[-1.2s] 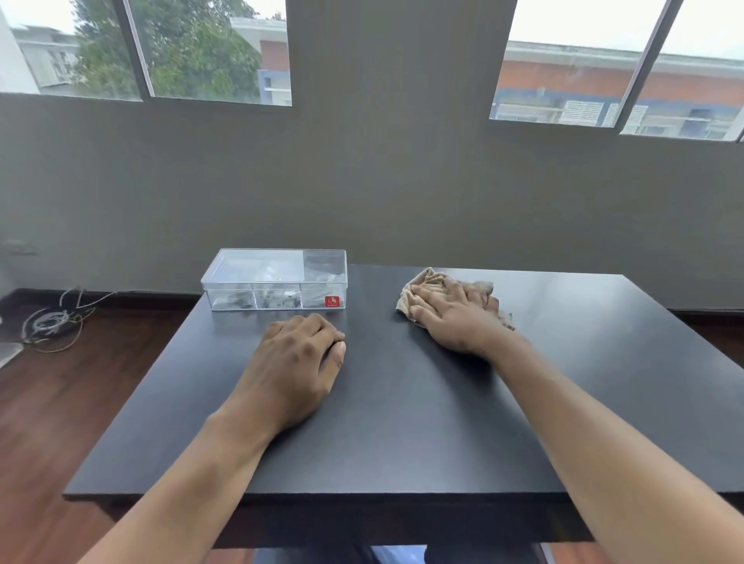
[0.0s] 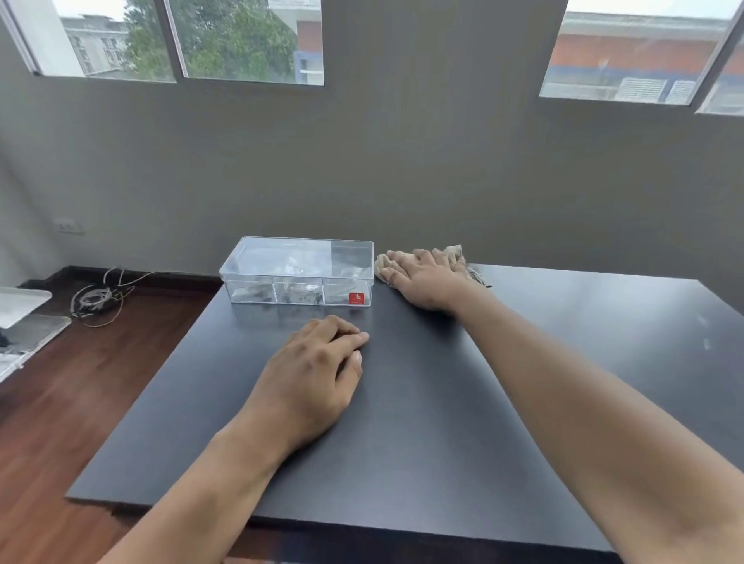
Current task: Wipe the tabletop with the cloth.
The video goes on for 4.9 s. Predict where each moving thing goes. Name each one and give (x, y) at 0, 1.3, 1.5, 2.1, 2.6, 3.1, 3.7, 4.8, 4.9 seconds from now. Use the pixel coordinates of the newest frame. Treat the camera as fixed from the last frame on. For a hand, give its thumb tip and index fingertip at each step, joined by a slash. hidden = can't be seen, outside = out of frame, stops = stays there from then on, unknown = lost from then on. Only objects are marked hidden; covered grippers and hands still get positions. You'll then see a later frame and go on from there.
beige cloth: (427, 270) (447, 470) (573, 478) outside outside outside (702, 348) (325, 450) (324, 462)
left hand: (356, 353)/(364, 338) (344, 415)/(362, 379) (444, 433)/(450, 378) (552, 392)/(544, 357) (528, 375)/(524, 347) (525, 373)/(524, 344) (527, 372)/(523, 349) (238, 373)/(259, 358) (258, 376)/(267, 364)
right hand: (385, 269)/(394, 253) (379, 492)/(373, 414) (517, 494)/(500, 418) outside (676, 382)/(680, 348) (711, 387)/(716, 357) (644, 334)/(651, 314) (251, 493)/(245, 411) (252, 503)/(247, 415)

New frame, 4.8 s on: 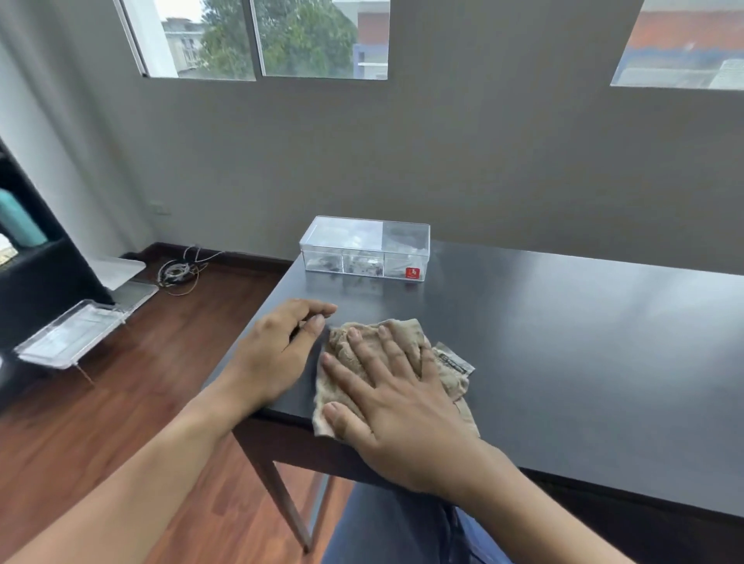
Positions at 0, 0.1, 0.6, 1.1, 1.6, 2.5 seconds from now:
beige cloth: (387, 381) (388, 386) (392, 390) (492, 351) outside outside
left hand: (318, 320)/(334, 310) (335, 323)/(339, 316) (373, 345)/(359, 336) (468, 296)/(470, 286) outside outside
right hand: (331, 403)/(326, 346) (335, 404)/(329, 346) (403, 358)/(415, 334) (535, 332)/(546, 313) outside outside

